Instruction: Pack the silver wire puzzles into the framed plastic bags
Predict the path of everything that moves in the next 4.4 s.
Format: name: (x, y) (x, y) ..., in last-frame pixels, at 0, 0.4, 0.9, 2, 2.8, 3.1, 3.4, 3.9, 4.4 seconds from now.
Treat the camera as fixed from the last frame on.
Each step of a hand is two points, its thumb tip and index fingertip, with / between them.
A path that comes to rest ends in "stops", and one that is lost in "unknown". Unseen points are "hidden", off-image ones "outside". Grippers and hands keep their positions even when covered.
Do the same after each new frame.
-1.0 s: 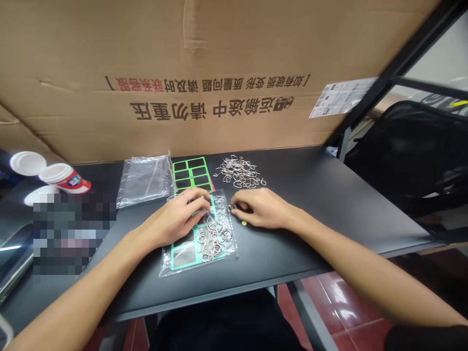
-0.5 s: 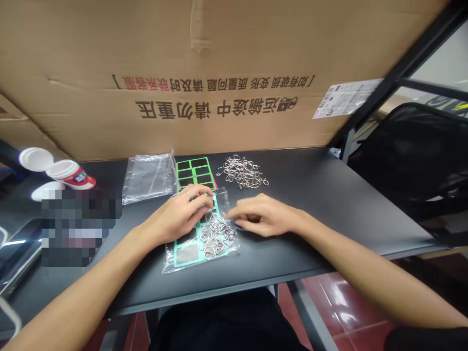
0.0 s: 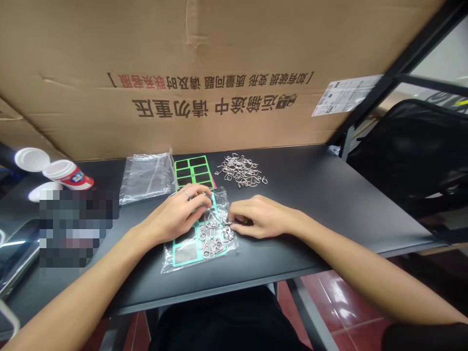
silver wire puzzle: (230, 226) (233, 220) (233, 193) hidden hidden hidden hidden hidden hidden
right hand: (234, 228)/(237, 228) (235, 222)/(239, 221) (240, 193)/(243, 197) (244, 197)/(241, 199) (253, 187)/(250, 188) (259, 207)/(268, 210) (255, 186)/(258, 192) (239, 235)/(224, 231) (236, 220)/(232, 223)

